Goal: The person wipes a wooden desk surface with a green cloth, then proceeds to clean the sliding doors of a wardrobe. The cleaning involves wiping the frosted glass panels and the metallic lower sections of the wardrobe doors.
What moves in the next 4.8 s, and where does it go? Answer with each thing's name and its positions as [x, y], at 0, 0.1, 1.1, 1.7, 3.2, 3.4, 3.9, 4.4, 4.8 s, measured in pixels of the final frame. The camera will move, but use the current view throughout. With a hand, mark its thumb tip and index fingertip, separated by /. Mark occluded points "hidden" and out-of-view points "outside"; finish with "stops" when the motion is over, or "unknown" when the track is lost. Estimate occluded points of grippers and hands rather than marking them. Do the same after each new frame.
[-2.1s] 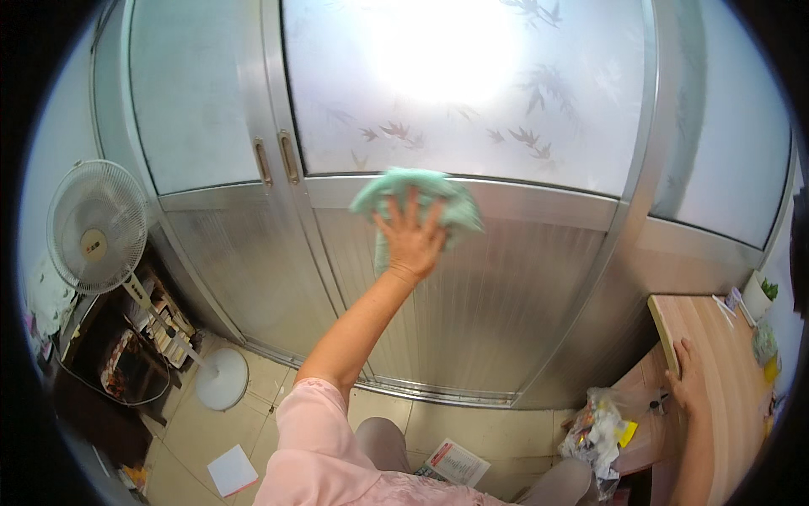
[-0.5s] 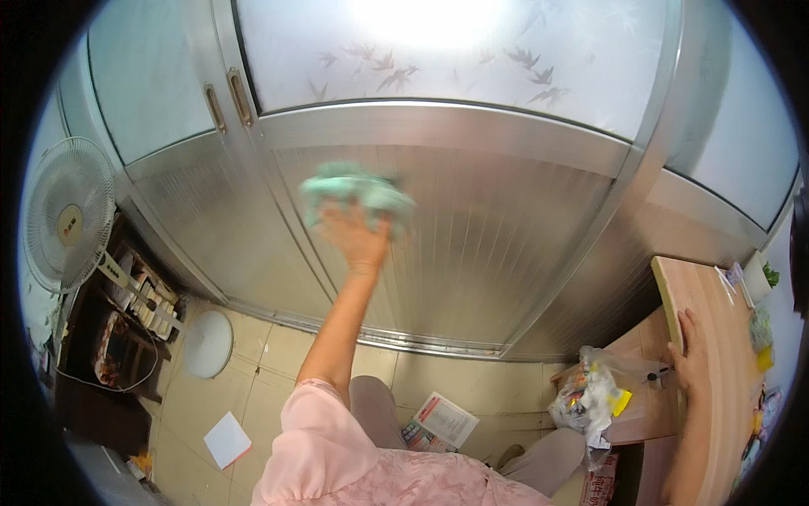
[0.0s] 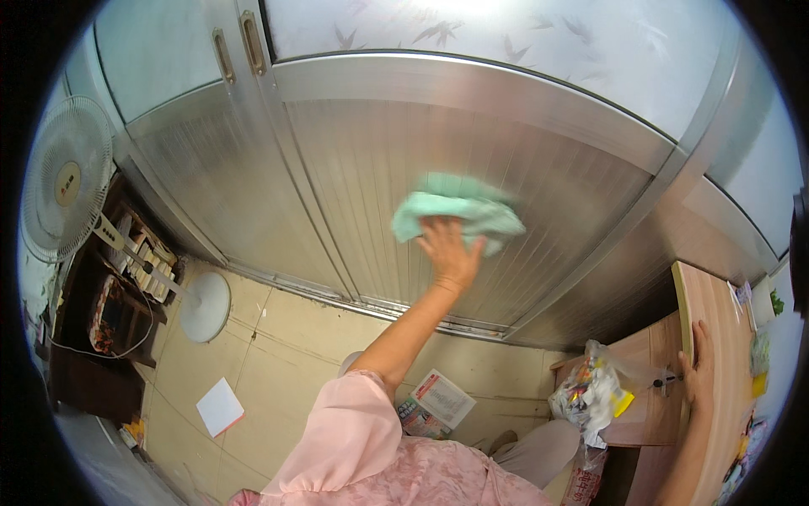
green cloth: [455, 214] [393, 209] [533, 149] [480, 292] [429, 264] [439, 285] [343, 252] [338, 140] [393, 75]
left hand: [482, 238]/[449, 208] [410, 211]/[370, 209] [553, 192]/[561, 157] [477, 307]/[493, 300] [441, 274]/[421, 256] [428, 285]/[432, 282] [329, 241]/[339, 231] [359, 141]/[329, 117] [423, 120]/[433, 75]

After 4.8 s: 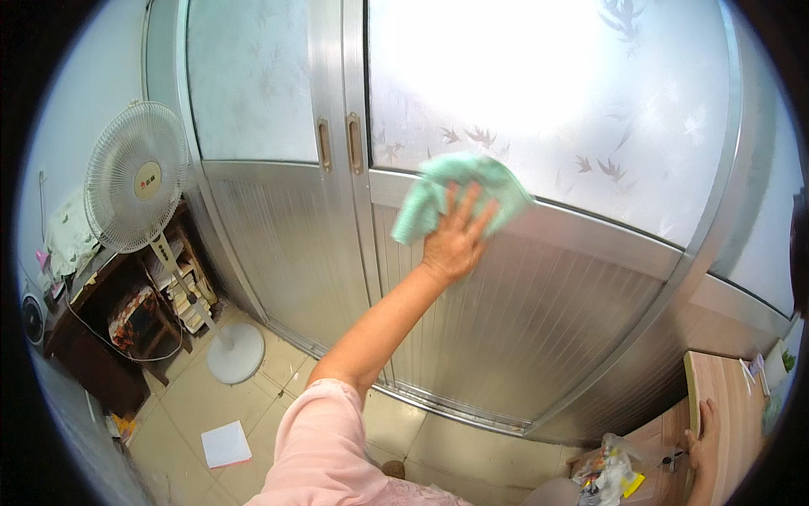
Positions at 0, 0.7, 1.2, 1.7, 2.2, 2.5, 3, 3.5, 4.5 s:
green cloth: [461, 196] [515, 180] [565, 182] [649, 229] [555, 42] [684, 142] [694, 270] [641, 199] [360, 129]
left hand: [481, 237]/[494, 201] [522, 217]/[535, 175] [561, 218]/[587, 205] [639, 277]/[661, 250] [585, 57]/[570, 20] [678, 154]/[698, 141] [687, 282]/[705, 273] [625, 231]/[653, 216] [374, 144]/[369, 119]
right hand: [691, 442]/[704, 405] [683, 440]/[702, 407] [680, 435]/[697, 405] [679, 435]/[697, 405] [678, 434]/[697, 404] [677, 432]/[695, 403] [677, 430]/[694, 402] [680, 436]/[698, 407] [683, 440]/[701, 407]

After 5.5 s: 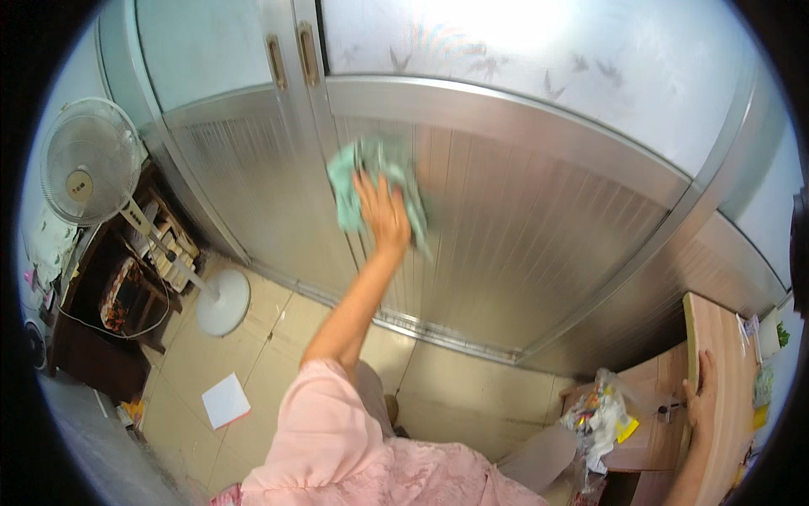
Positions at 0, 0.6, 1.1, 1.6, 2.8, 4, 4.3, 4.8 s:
green cloth: [374, 186] [372, 236] [374, 279] [421, 322] [483, 147] [366, 121] [434, 186] [441, 156]
left hand: [396, 191]/[381, 169] [384, 230]/[376, 219] [358, 270]/[347, 275] [405, 309]/[413, 303] [526, 195]/[524, 165] [418, 147]/[399, 115] [437, 212]/[456, 197] [396, 172]/[420, 160]
right hand: [688, 387]/[703, 354] [693, 385]/[707, 354] [693, 379]/[708, 353] [692, 372]/[707, 348] [685, 389]/[702, 357] [686, 383]/[703, 354] [690, 381]/[705, 348] [434, 213]/[430, 178]

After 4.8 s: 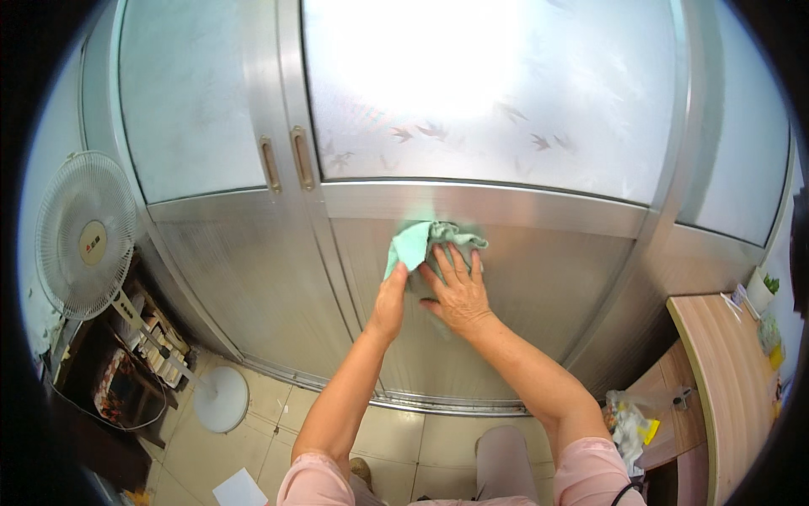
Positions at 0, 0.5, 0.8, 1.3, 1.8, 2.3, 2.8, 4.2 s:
green cloth: [430, 245] [387, 166] [346, 160] [288, 164] [249, 169] [242, 194] [257, 161] [340, 354]
left hand: [394, 266]/[411, 251] [353, 396]/[358, 397] [340, 396]/[342, 398] [328, 391]/[331, 395] [331, 393]/[333, 396] [338, 399]/[337, 401] [351, 410]/[345, 406] [377, 432]/[378, 430]
right hand: [430, 297]/[423, 266] [379, 207]/[374, 163] [359, 152]/[347, 140] [300, 170]/[282, 168] [265, 185]/[252, 186] [257, 215]/[246, 210] [269, 180]/[255, 169] [348, 363]/[341, 355]

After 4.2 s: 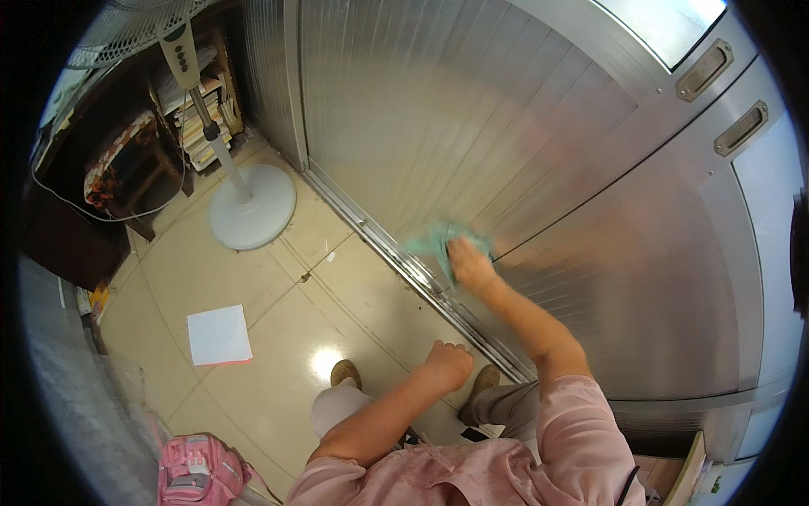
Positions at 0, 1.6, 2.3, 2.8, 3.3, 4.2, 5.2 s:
green cloth: [450, 248] [370, 128] [439, 155] [442, 118] outside [431, 89] [473, 204]
left hand: [460, 371]/[457, 365] [441, 366]/[441, 365] [444, 353]/[433, 345] [445, 349]/[433, 340] [445, 344]/[435, 333] [437, 342]/[425, 333] [427, 340]/[415, 330]
right hand: [454, 263]/[450, 249] [369, 148]/[367, 136] [453, 146]/[442, 136] [478, 134]/[469, 116] [586, 4]/outside [430, 94]/[425, 79] [497, 224]/[485, 209]

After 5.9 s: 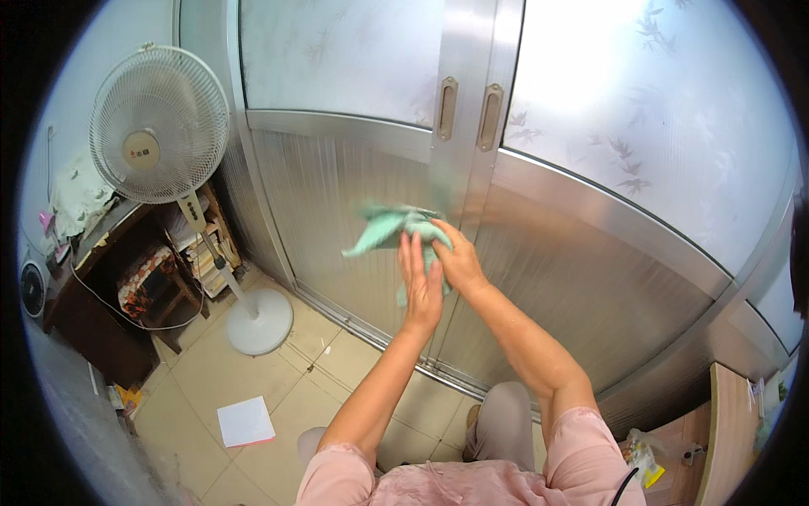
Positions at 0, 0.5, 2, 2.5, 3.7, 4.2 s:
green cloth: [404, 237] [415, 178] [372, 202] [288, 167] [291, 191] [278, 120]
left hand: [437, 266]/[413, 237] [442, 221]/[429, 198] [403, 222]/[390, 197] [304, 155]/[290, 155] [286, 179]/[289, 181] [288, 135]/[277, 121]
right hand: [438, 237]/[428, 228] [432, 375]/[432, 378] [435, 268]/[429, 251] [520, 179]/[538, 155] [521, 179]/[536, 154] [529, 182]/[543, 156]

